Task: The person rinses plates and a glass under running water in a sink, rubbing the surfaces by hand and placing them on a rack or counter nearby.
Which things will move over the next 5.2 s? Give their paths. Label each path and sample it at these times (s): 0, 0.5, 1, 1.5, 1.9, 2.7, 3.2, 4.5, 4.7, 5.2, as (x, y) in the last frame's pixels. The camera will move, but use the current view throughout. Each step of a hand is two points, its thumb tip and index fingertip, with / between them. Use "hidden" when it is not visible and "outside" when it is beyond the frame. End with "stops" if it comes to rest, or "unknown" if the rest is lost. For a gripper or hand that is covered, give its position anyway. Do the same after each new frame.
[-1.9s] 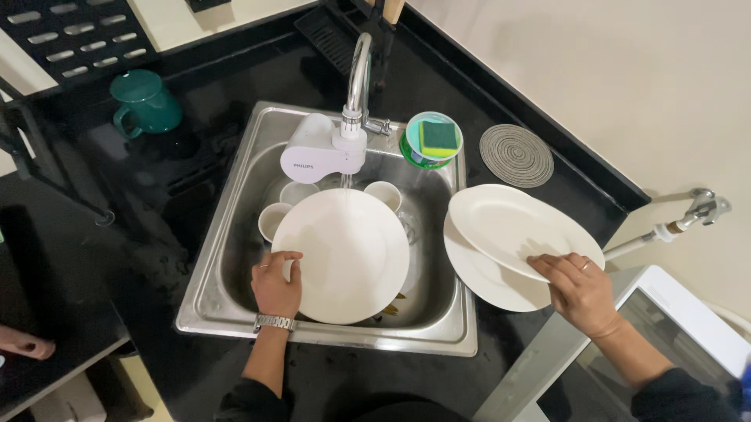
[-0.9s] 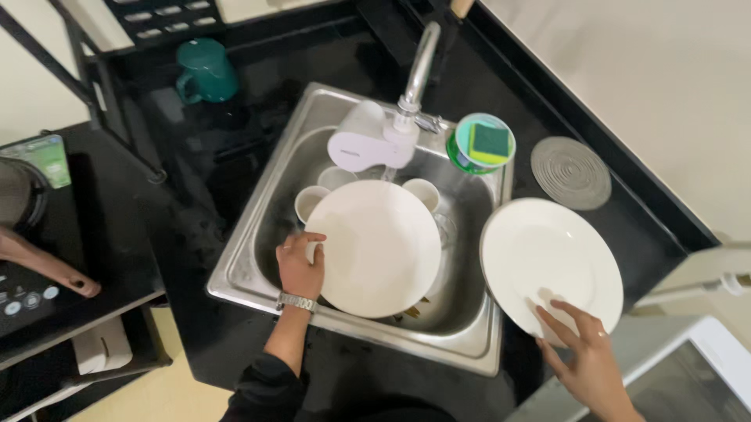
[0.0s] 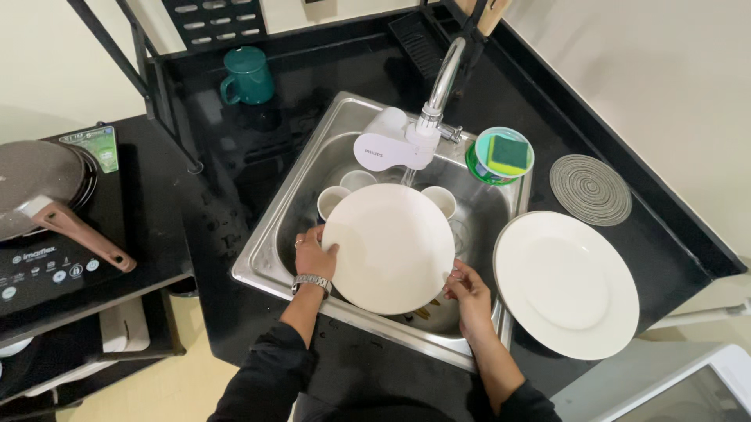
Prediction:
large white dinner plate: (388, 247) (391, 246) (392, 238) (397, 238) (400, 239) (389, 236) (395, 232) (404, 231) (425, 241) (493, 240)
left hand: (337, 248)/(325, 232) (338, 245)/(327, 229) (337, 236)/(325, 215) (338, 237)/(330, 215) (341, 240)/(332, 222) (330, 232)/(322, 216) (342, 248)/(322, 210) (346, 245)/(346, 223) (357, 249)/(359, 226) (351, 238)/(358, 227)
right hand: (450, 279)/(455, 262) (456, 282)/(461, 257) (454, 284)/(460, 253) (460, 282)/(466, 250) (468, 282)/(473, 248) (457, 279)/(458, 249) (452, 237)/(464, 209) (453, 202)/(457, 201) (476, 218)/(479, 211) (541, 221)/(540, 210)

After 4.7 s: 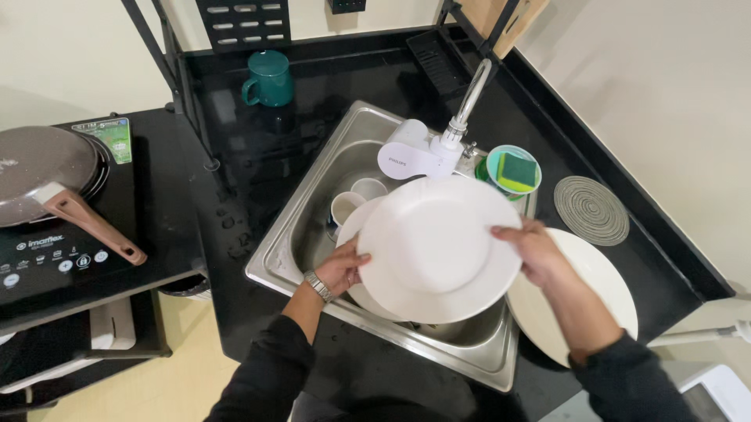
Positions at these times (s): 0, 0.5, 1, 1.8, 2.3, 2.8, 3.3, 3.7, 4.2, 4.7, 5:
large white dinner plate: (439, 249) (511, 250) (440, 257) (404, 233) (412, 239) (413, 241) (413, 238) (411, 239) (412, 241) (408, 228) (401, 226)
left hand: (372, 253)/(373, 231) (366, 242)/(373, 232) (366, 251)/(376, 237) (349, 246)/(338, 217) (353, 247)/(342, 218) (356, 245)/(348, 218) (356, 246)/(346, 216) (355, 245)/(346, 217) (355, 244)/(348, 217) (352, 241)/(340, 214) (347, 241)/(332, 216)
right hand: (490, 229)/(491, 223) (561, 234)/(559, 224) (497, 271)/(458, 267) (467, 276)/(474, 255) (459, 284)/(459, 263) (462, 279)/(461, 263) (461, 280)/(462, 262) (461, 280)/(461, 260) (462, 279)/(461, 261) (460, 261)/(461, 246) (454, 245)/(470, 233)

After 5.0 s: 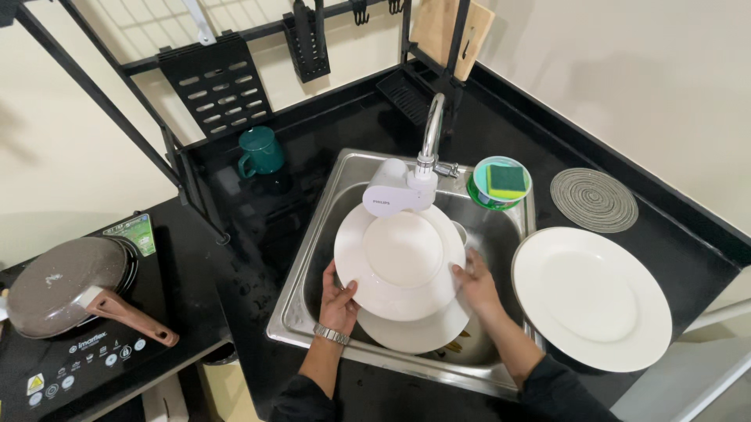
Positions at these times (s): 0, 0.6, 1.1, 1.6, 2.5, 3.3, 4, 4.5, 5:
large white dinner plate: (400, 257) (406, 264) (438, 277) (503, 251) (601, 268) (588, 288) (597, 293) stops
left hand: (353, 282)/(335, 261) (352, 284)/(340, 263) (372, 290)/(369, 268) (379, 291)/(378, 267) (374, 289)/(375, 268) (373, 289)/(373, 268) (352, 283)/(352, 269) (355, 292)/(353, 276) (356, 295)/(346, 276)
right hand: (454, 265)/(469, 249) (418, 236)/(424, 213) (473, 249)/(480, 232) (531, 224)/(542, 203) (624, 293)/(596, 293) (589, 354)/(567, 321) (570, 345)/(550, 315) (453, 312)/(451, 283) (466, 299)/(473, 281)

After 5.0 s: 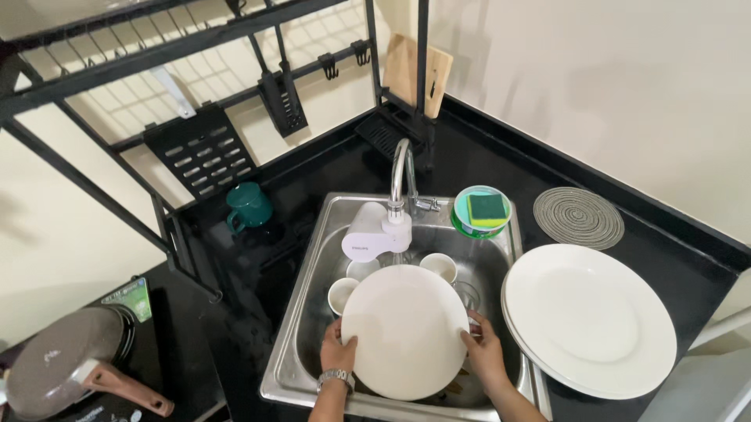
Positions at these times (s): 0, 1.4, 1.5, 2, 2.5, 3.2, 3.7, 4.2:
large white dinner plate: (405, 332) (408, 311) (404, 311) (423, 304) (470, 313) (410, 328) (398, 309) (392, 306)
left hand: (353, 337)/(342, 318) (363, 334)/(348, 316) (358, 333)/(345, 317) (376, 321)/(374, 316) (416, 330)/(413, 320) (347, 336)/(358, 327) (351, 339)/(343, 322) (349, 338)/(338, 320)
right hand: (463, 331)/(469, 312) (408, 323)/(404, 288) (395, 324)/(386, 290) (459, 278)/(461, 260) (499, 311)/(493, 277) (473, 321)/(441, 326) (414, 337)/(399, 314) (412, 300)/(409, 269)

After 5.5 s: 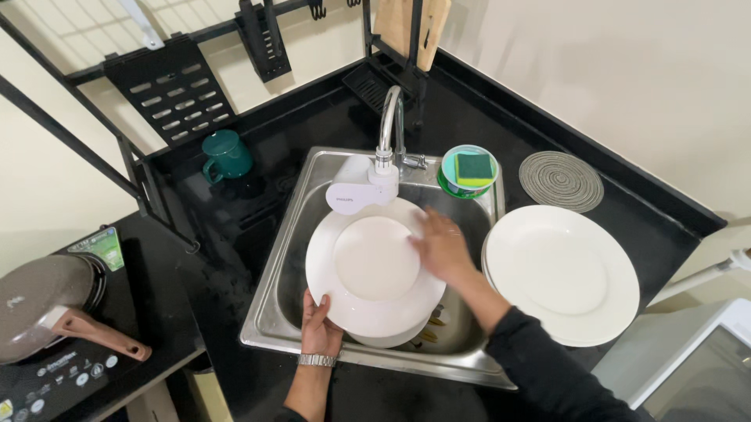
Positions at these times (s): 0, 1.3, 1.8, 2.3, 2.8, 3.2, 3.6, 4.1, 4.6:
large white dinner plate: (375, 266) (570, 199) (582, 233) (575, 265) (569, 273) stops
left hand: (328, 297)/(320, 282) (355, 296)/(357, 283) (356, 295)/(359, 283) (355, 295)/(358, 282) stops
right hand: (409, 238)/(407, 214) (609, 209)/(624, 201) (619, 253)/(616, 255) (584, 315)/(561, 295) (570, 341)/(552, 308) (550, 335)/(530, 304) (412, 314)/(403, 297) (427, 297)/(433, 294) (420, 284)/(428, 273)

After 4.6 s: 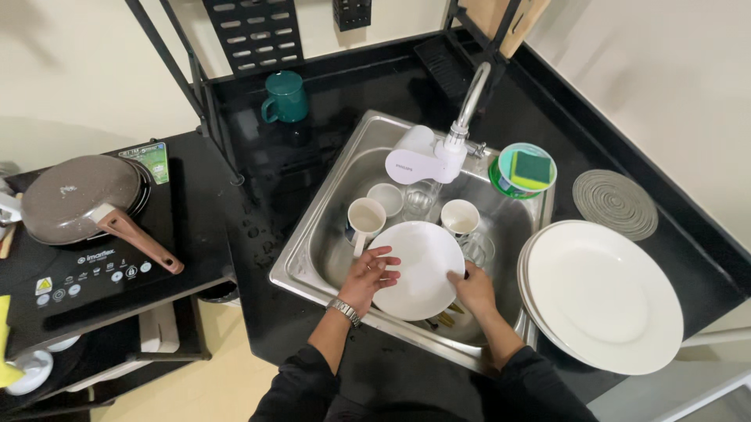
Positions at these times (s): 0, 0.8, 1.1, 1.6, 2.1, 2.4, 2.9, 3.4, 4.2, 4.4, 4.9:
left hand: (384, 262)/(388, 248) (395, 270)/(402, 258) stops
right hand: (448, 271)/(457, 263) (450, 280)/(467, 276) (453, 279)/(471, 284) (447, 265)/(466, 258) (454, 270)/(471, 272) (462, 269)/(471, 269) (445, 261)/(460, 237) (449, 256)/(466, 242) (429, 243)/(436, 225) (430, 243)/(441, 224) (436, 240)/(452, 226)

